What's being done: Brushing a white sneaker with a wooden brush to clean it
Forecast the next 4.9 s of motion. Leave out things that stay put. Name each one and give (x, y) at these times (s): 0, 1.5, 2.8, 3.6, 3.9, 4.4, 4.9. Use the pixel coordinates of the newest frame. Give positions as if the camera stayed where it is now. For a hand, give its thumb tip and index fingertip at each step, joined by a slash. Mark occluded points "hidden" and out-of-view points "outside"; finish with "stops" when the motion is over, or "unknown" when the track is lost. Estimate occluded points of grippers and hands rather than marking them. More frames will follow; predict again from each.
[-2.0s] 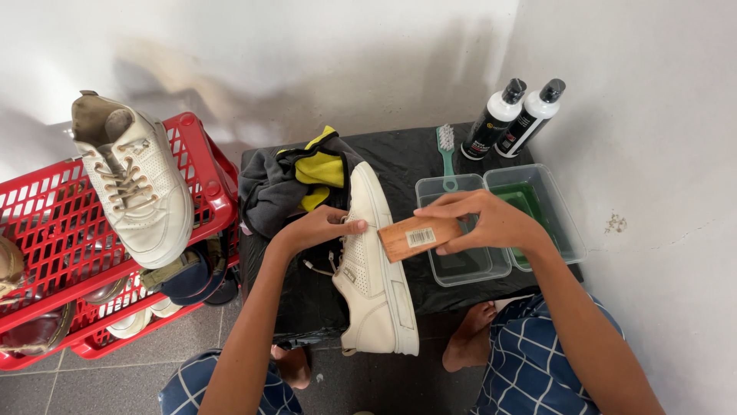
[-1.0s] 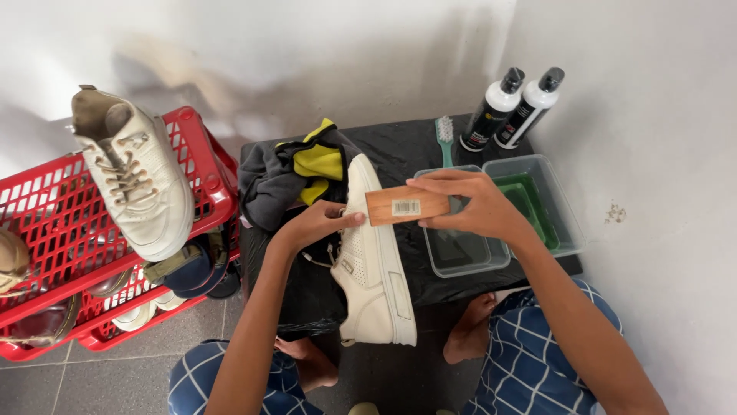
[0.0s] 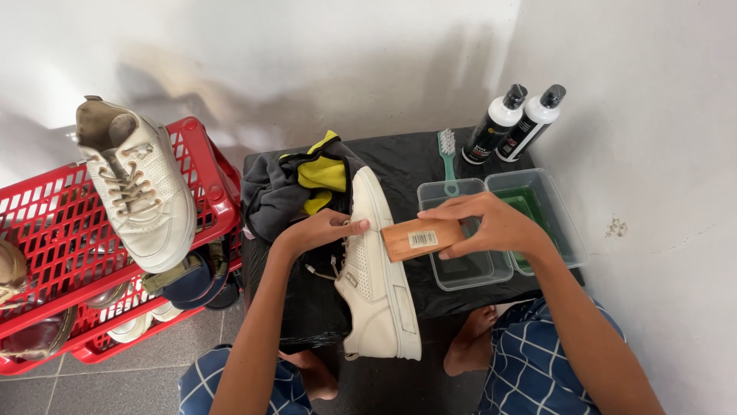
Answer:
wooden brush with barcode sticker: (423, 237) (416, 225) (413, 229) (415, 240) (411, 210) (415, 237) (417, 253)
right hand: (437, 258)/(418, 212) (431, 248)/(416, 205) (426, 252)/(407, 209) (428, 257)/(407, 218) (423, 232)/(411, 191) (427, 255)/(407, 216) (431, 269)/(408, 228)

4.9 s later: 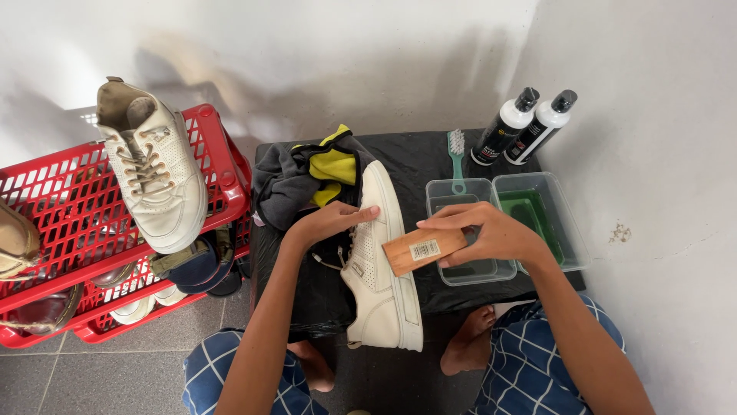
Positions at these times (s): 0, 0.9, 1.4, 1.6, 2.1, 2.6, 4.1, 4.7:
wooden brush with barcode sticker: (425, 248) (418, 241) (416, 209) (419, 202) (420, 206) (416, 222) (421, 238) (419, 217)
right hand: (437, 264)/(417, 223) (438, 255)/(418, 212) (421, 238)/(418, 173) (421, 226)/(415, 187) (421, 226)/(406, 200) (418, 243)/(403, 216) (429, 260)/(410, 232) (423, 243)/(409, 208)

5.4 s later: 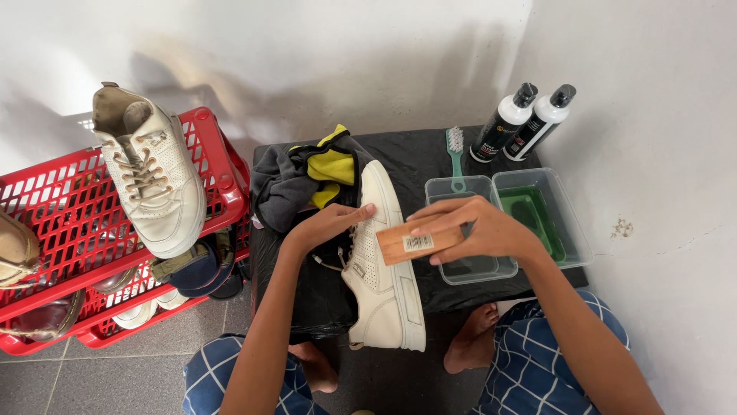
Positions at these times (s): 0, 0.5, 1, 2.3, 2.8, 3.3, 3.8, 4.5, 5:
wooden brush with barcode sticker: (419, 240) (422, 203) (415, 236) (421, 201) (421, 238) (418, 228) (419, 221) stops
right hand: (428, 263)/(410, 232) (426, 229)/(420, 201) (424, 259)/(408, 231) (424, 227)/(416, 200) (433, 262)/(415, 231) (424, 251)/(409, 223) (424, 244)/(413, 214) (425, 244)/(415, 215) (422, 241)/(411, 211)

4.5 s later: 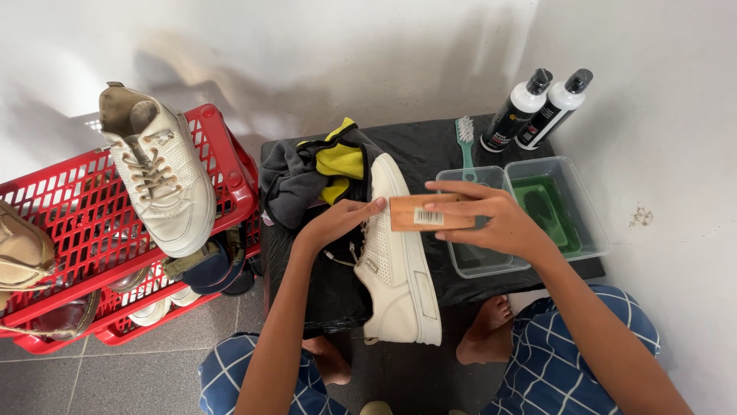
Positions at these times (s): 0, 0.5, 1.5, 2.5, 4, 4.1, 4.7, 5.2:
wooden brush with barcode sticker: (432, 213) (430, 211) (429, 216) (428, 202) (420, 202) (424, 214) (418, 190) (424, 207)
right hand: (438, 237)/(427, 209) (436, 234)/(424, 204) (440, 240)/(423, 209) (435, 228)/(425, 200) (429, 223)/(413, 196) (435, 237)/(416, 207) (426, 212)/(413, 185) (435, 230)/(419, 203)

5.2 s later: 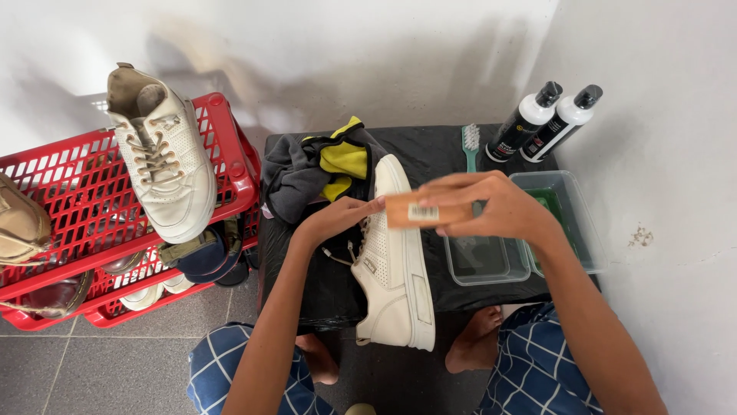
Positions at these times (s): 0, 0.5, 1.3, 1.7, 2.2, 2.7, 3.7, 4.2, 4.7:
wooden brush with barcode sticker: (427, 210) (432, 226) (431, 255) (430, 234) (435, 273) (430, 268) (418, 215) (431, 240) (432, 208)
right hand: (436, 234)/(422, 205) (441, 248)/(424, 218) (444, 278)/(424, 249) (439, 261)/(426, 233) (453, 293)/(427, 267) (449, 289)/(421, 258) (427, 244)/(415, 215) (444, 263)/(425, 234) (439, 234)/(435, 198)

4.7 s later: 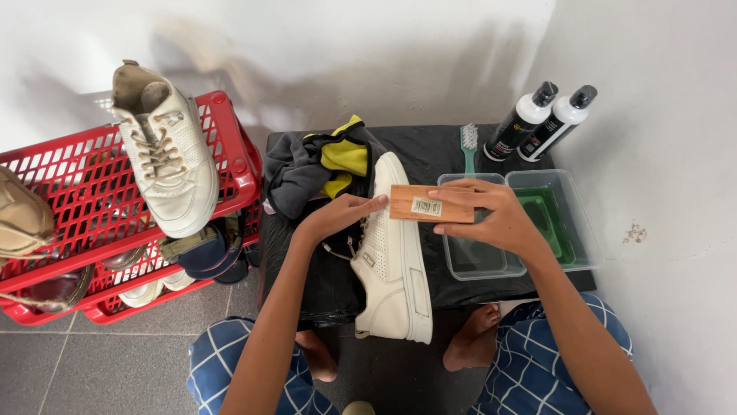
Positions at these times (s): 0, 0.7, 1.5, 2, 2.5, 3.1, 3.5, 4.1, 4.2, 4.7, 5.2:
wooden brush with barcode sticker: (431, 204) (430, 236) (431, 236) (430, 210) (431, 236) (428, 218) (430, 237) (432, 219) (433, 228) (431, 215) (428, 212)
right hand: (437, 229)/(434, 193) (439, 253)/(428, 223) (441, 261)/(432, 230) (440, 238)/(431, 203) (441, 257)/(427, 226) (439, 243)/(428, 213) (446, 259)/(427, 227) (443, 246)/(431, 209) (446, 254)/(431, 218) (442, 236)/(429, 200) (431, 234)/(427, 194)

